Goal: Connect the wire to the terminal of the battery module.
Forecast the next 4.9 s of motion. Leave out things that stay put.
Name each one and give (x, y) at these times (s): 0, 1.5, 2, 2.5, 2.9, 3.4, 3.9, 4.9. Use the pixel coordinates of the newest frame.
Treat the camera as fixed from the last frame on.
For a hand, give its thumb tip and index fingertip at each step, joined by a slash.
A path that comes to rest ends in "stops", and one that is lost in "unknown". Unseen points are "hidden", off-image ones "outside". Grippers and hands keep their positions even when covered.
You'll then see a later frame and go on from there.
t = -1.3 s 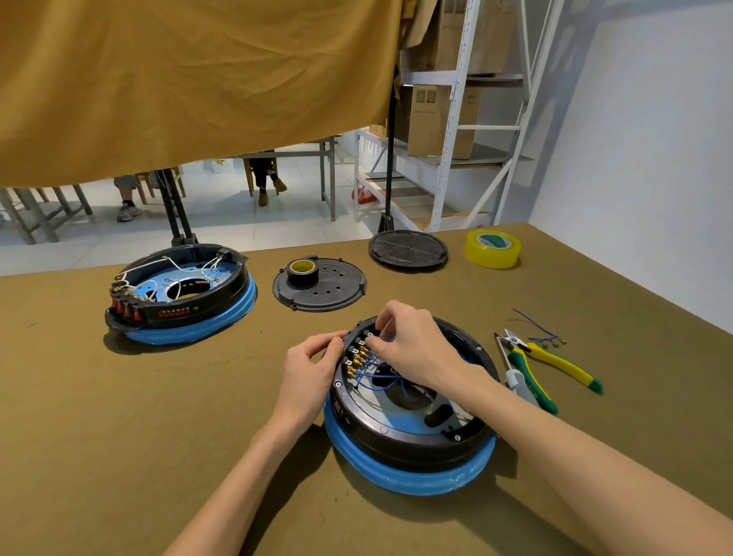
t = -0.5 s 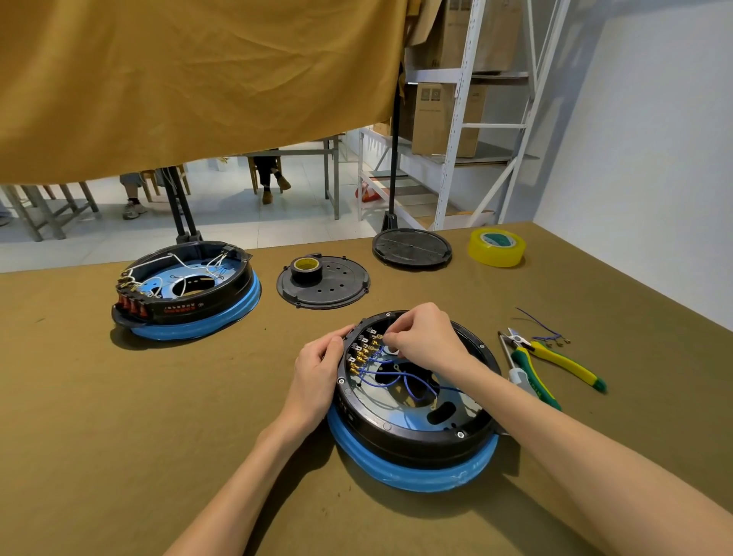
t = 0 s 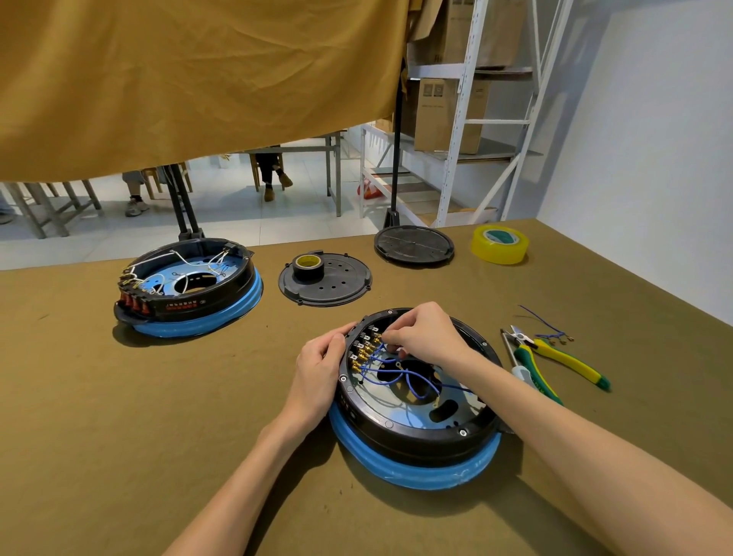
left hand: (339, 331)/(352, 322) (340, 332)/(351, 323) (340, 332)/(352, 323) (340, 332)/(352, 322) (340, 333)/(353, 322) (341, 333)/(352, 324) (342, 334)/(354, 325) (368, 343)/(365, 316)
right hand: (386, 337)/(384, 342) (378, 346)/(375, 345) (378, 343)/(374, 343) (380, 343)/(376, 341) (382, 342)/(375, 344) (381, 343)/(375, 345) (372, 345)/(369, 342) (397, 332)/(393, 336)

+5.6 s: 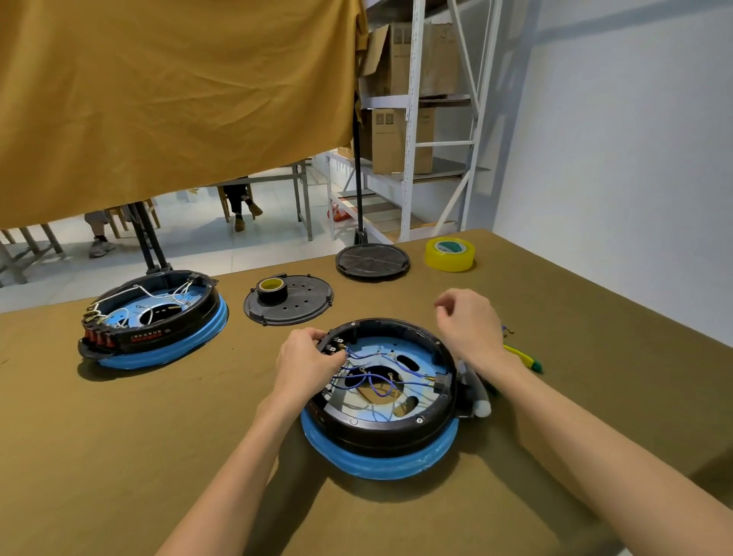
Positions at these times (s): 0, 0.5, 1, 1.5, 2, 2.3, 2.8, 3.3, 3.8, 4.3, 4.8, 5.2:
round black and blue module with blue wires: (381, 397) (383, 397) (384, 412) (386, 416) stops
yellow and green cutting pliers: (518, 357) (475, 348) (418, 309) (418, 359) (415, 357) (415, 361) (416, 361) (419, 346) (411, 356) (406, 345) (384, 346) (383, 346)
left hand: (344, 349)/(325, 332) (347, 345)/(333, 334) (360, 355)/(345, 328) (360, 356)/(348, 327) (359, 355)/(348, 328) (360, 356)/(349, 331) (361, 356)/(349, 330) (350, 360)/(347, 330) (338, 365)/(343, 335) stops
right hand: (442, 306)/(437, 304) (464, 346)/(486, 345) (405, 280)/(389, 324) (388, 362)/(404, 370) (391, 365)/(402, 361) (398, 370)/(408, 369) (403, 371)/(410, 375) (393, 355)/(413, 358) (384, 367)/(400, 366) (391, 366)/(407, 355) (390, 363)/(402, 349) (393, 360)/(401, 347)

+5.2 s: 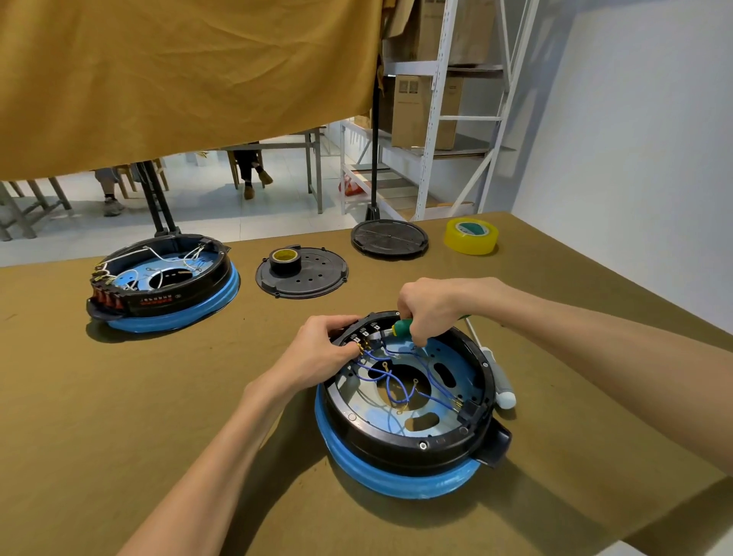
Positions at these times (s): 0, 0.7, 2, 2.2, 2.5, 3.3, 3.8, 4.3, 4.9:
round black and blue module with blue wires: (405, 402) (405, 403) (401, 403) (400, 403) (402, 404) (403, 407) (411, 402) (421, 401) (421, 401)
yellow and green cutting pliers: (404, 328) (410, 328) (485, 329) stops
long blue wire with ring terminals: hidden hidden (492, 280) (475, 241) (431, 286) (404, 334) (404, 355) (408, 367) (409, 368)
left hand: (356, 342)/(360, 310) (356, 342)/(360, 311) (370, 329)/(367, 313) (370, 329)/(367, 313) (361, 317)/(366, 313) (365, 313)/(374, 320) (325, 341)/(343, 330) (330, 347)/(340, 328) (332, 346)/(342, 330)
right hand: (414, 343)/(422, 331) (417, 344)/(422, 327) (508, 281)/(514, 285) (486, 249)/(484, 252) (431, 267)/(427, 268) (378, 307)/(375, 317) (362, 349)/(364, 346) (362, 357)/(374, 338) (372, 360)/(373, 350)

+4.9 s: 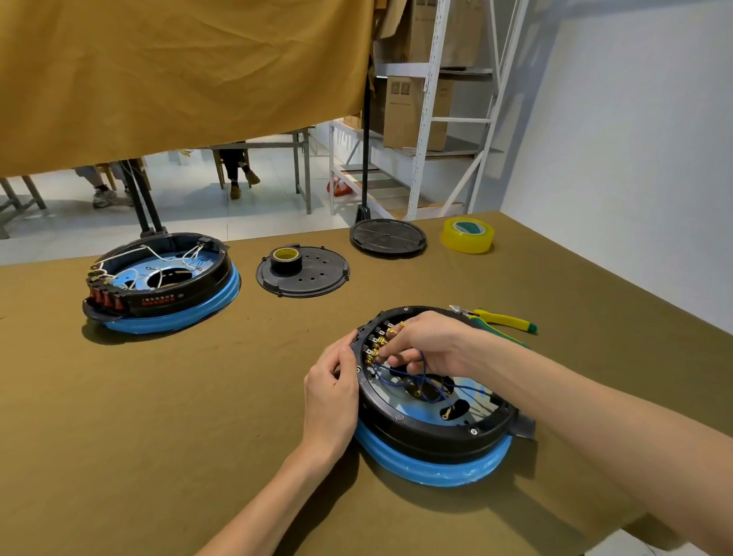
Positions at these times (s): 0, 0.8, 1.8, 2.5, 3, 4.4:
long blue wire with ring terminals: (423, 363) (419, 362) hidden (401, 369) stops
right hand: (384, 357)/(386, 346) (373, 357)/(381, 349) (369, 352)/(376, 356) (384, 340)/(385, 345) (385, 341)/(383, 346) (370, 334)/(379, 334)

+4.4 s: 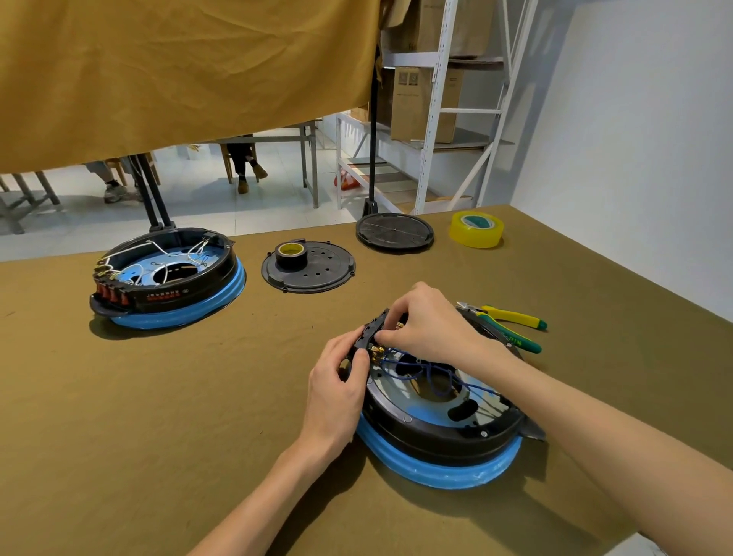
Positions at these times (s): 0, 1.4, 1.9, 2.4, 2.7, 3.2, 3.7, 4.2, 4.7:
long blue wire with ring terminals: (403, 367) hidden (408, 362) (407, 363) (407, 362) (413, 348) stops
left hand: (361, 346)/(362, 323) (361, 347)/(363, 323) (372, 330)/(374, 310) (368, 329)/(373, 314) stops
right hand: (374, 331)/(383, 332) (368, 352)/(374, 353) (389, 323)/(392, 323) (386, 325)/(387, 330) (385, 327)/(388, 333) (407, 311)/(404, 317) (402, 325)/(402, 330) (403, 323)/(401, 331) (397, 321)/(397, 328)

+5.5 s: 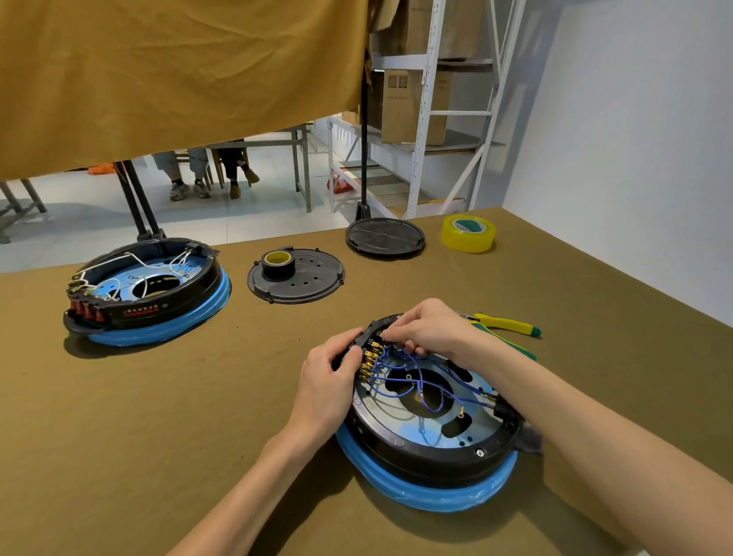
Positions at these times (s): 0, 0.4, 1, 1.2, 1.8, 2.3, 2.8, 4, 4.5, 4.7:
long blue wire with ring terminals: (407, 363) (408, 363) (404, 378) (404, 375) (404, 375) (405, 360) (404, 374) (409, 373) (423, 384) (422, 387)
left hand: (355, 342)/(359, 323) (356, 341)/(362, 322) (356, 343)/(367, 323) (353, 344)/(353, 326) (353, 344)/(353, 325) (352, 340)/(356, 324) (352, 343)/(355, 326) (352, 343)/(353, 326) (412, 386)/(406, 377) (418, 393)/(417, 378)
right hand: (381, 334)/(385, 340) (382, 337)/(385, 342) (370, 345)/(376, 344) (374, 341)/(377, 344) (373, 341)/(374, 344) (392, 321)/(391, 328) (371, 339)/(376, 343) (408, 373)/(422, 384) (430, 347)/(434, 361) (419, 376)/(428, 347)

